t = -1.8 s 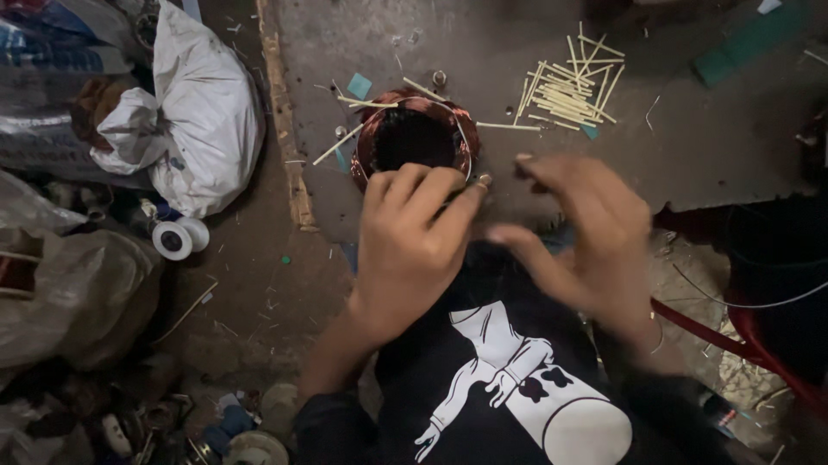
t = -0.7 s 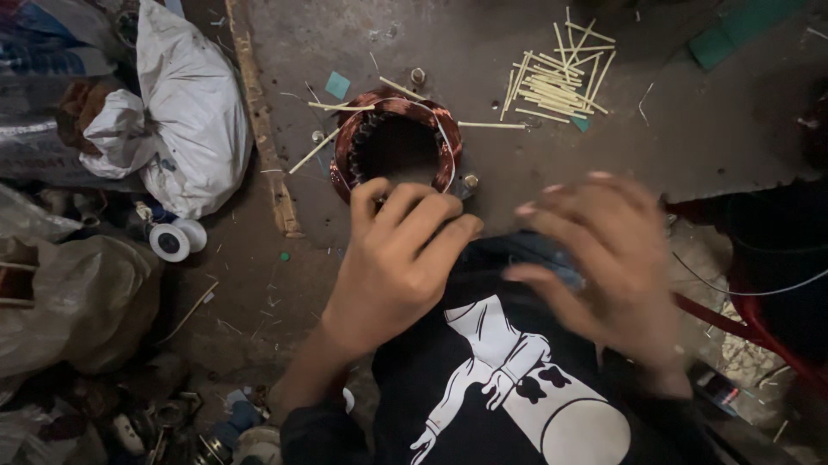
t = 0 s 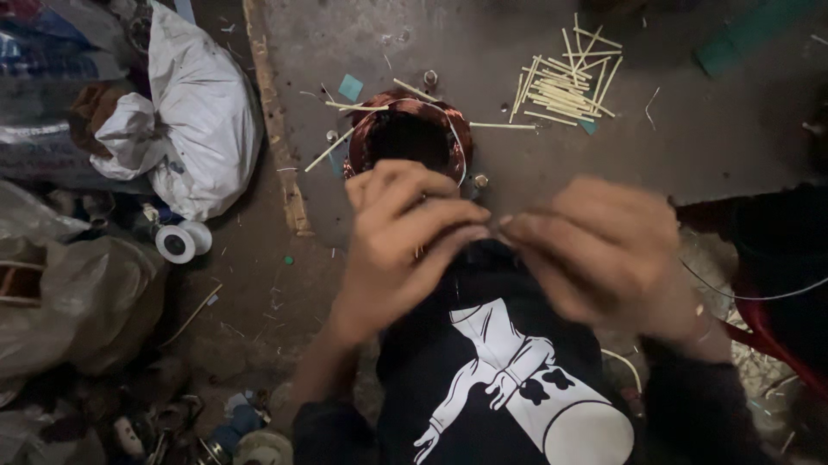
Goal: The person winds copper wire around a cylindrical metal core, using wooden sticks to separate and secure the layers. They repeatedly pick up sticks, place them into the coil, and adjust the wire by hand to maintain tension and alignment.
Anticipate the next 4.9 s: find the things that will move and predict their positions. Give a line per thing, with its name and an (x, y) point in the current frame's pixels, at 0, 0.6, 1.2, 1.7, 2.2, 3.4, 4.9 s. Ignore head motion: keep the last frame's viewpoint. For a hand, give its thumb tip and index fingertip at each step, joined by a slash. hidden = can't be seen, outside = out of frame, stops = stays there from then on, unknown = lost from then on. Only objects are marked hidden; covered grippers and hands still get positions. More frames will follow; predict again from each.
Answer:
left hand: (480, 233)/(478, 214) (447, 190)/(443, 174) (459, 197)/(462, 184) (467, 203)/(469, 189) (480, 232)/(478, 197) (460, 225)/(485, 212) (481, 236)/(490, 227)
right hand: (510, 238)/(513, 222) (473, 217)/(473, 169) (500, 226)/(490, 204) (512, 226)/(499, 206) unknown

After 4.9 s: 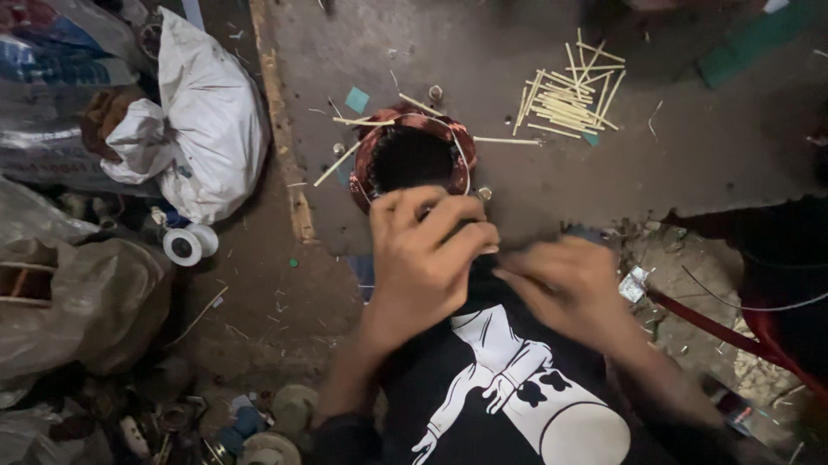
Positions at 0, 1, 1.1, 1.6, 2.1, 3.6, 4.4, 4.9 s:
thin pale yellow stick: hidden hidden hidden hidden hidden (653, 186) (728, 261) (752, 337)
left hand: (482, 246)/(491, 237) (490, 249)/(498, 232) (488, 250)/(498, 232) (484, 255)/(498, 239) (490, 257)/(500, 242) (448, 301)/(477, 261) (641, 316)/(655, 288) (656, 336)/(666, 320)
right hand: (521, 269)/(526, 255) (509, 247)/(516, 239) (510, 254)/(517, 245) (511, 259)/(517, 256) (508, 256)/(514, 248) (637, 204)/(659, 190) (697, 263)/(713, 250) (716, 342)/(722, 324)

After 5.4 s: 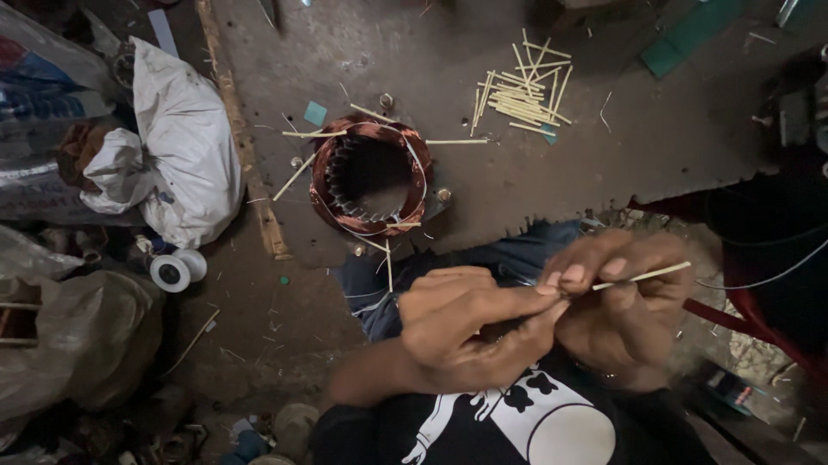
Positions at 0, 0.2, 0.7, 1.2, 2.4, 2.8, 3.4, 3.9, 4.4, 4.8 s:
thin pale yellow stick: (640, 276) (635, 275) (602, 264) (610, 263) (536, 336) (521, 322) (533, 297) (461, 276) (433, 229) (429, 228)
left hand: (554, 303)/(543, 288) (553, 297)/(540, 283) (532, 285)/(534, 261) (512, 274)/(517, 250) (511, 313)/(520, 294) (480, 290)/(491, 273) (483, 287)/(492, 269) (497, 331)/(497, 327) (452, 263)/(458, 240) (442, 276)/(452, 246)
right hand: (619, 292)/(614, 281) (608, 287)/(605, 279) (575, 276)/(564, 261) (570, 271)/(557, 256) (569, 364)/(576, 362) (518, 328)/(529, 314) (518, 306)/(531, 286) (529, 416)/(557, 424) (481, 300)/(488, 277) (476, 252)/(474, 243)

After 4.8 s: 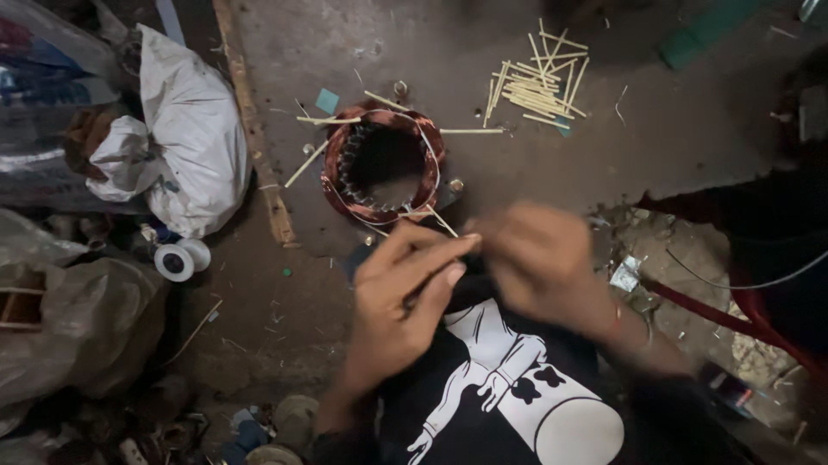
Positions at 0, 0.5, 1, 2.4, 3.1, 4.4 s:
thin pale yellow stick: (445, 223) (442, 240) stops
left hand: (456, 272)/(468, 242) (476, 262)/(462, 265) (363, 254)/(349, 244) (415, 207)/(400, 203) (417, 212)/(397, 211) (385, 217)/(387, 216)
right hand: (489, 250)/(489, 240) (511, 288)/(513, 276) (469, 191)/(465, 179) (443, 198)/(428, 183) (463, 191)/(473, 167) (479, 198)/(450, 197)

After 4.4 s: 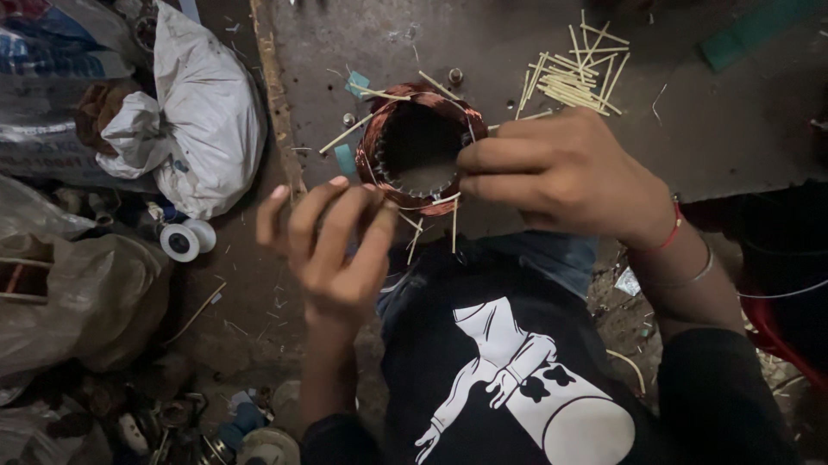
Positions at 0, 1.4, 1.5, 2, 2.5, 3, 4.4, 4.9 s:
thin pale yellow stick: (454, 225) (453, 215) (478, 204) (481, 209) (484, 214) (487, 218) hidden hidden
left hand: (399, 203)/(401, 202) (347, 232)/(359, 201) (358, 230)/(370, 209) (378, 218)/(399, 198) (383, 213)/(391, 196) (403, 233)/(414, 213) (441, 221)/(437, 196) (403, 213)/(436, 199)
right hand: (498, 187)/(469, 184) (474, 261)/(455, 241) (474, 260)/(468, 236) (442, 227)/(444, 218) (437, 229)/(414, 226) (459, 239)/(489, 215) (455, 223)/(456, 195) (451, 226)/(463, 192)

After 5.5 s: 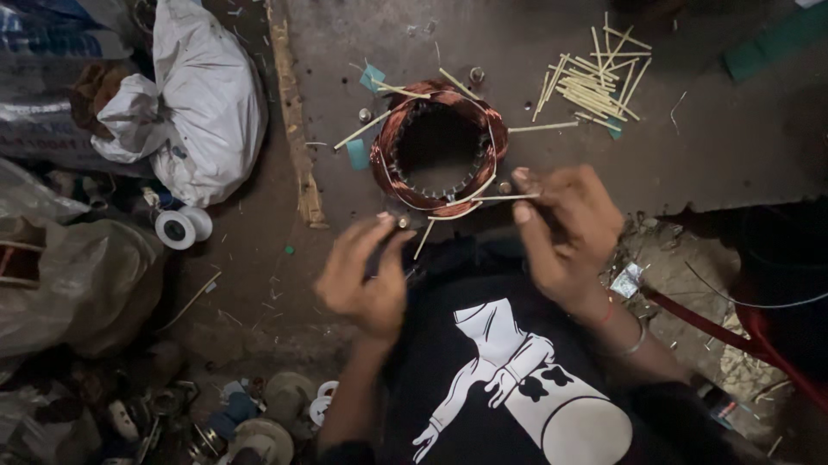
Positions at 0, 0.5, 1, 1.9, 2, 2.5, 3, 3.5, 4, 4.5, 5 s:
thin pale yellow stick: (506, 198) (355, 126) stops
left hand: (401, 228)/(387, 217) (379, 266)/(369, 249) (343, 218)/(347, 157) (422, 291)/(437, 295) (413, 288)/(438, 281) (415, 225)/(429, 199) (439, 212)/(437, 196) (435, 212)/(433, 206) (463, 199)/(452, 189) (456, 211)/(443, 197) (421, 221)/(413, 179)
right hand: (522, 204)/(522, 179) (553, 165)/(544, 122) (500, 269)/(485, 230) (476, 227)/(486, 210) (463, 226)/(467, 209) (451, 217)/(470, 205) (480, 218)/(472, 201) (535, 187)/(546, 182) (534, 175)/(543, 151) (511, 193)/(518, 161) (471, 221)/(464, 207)

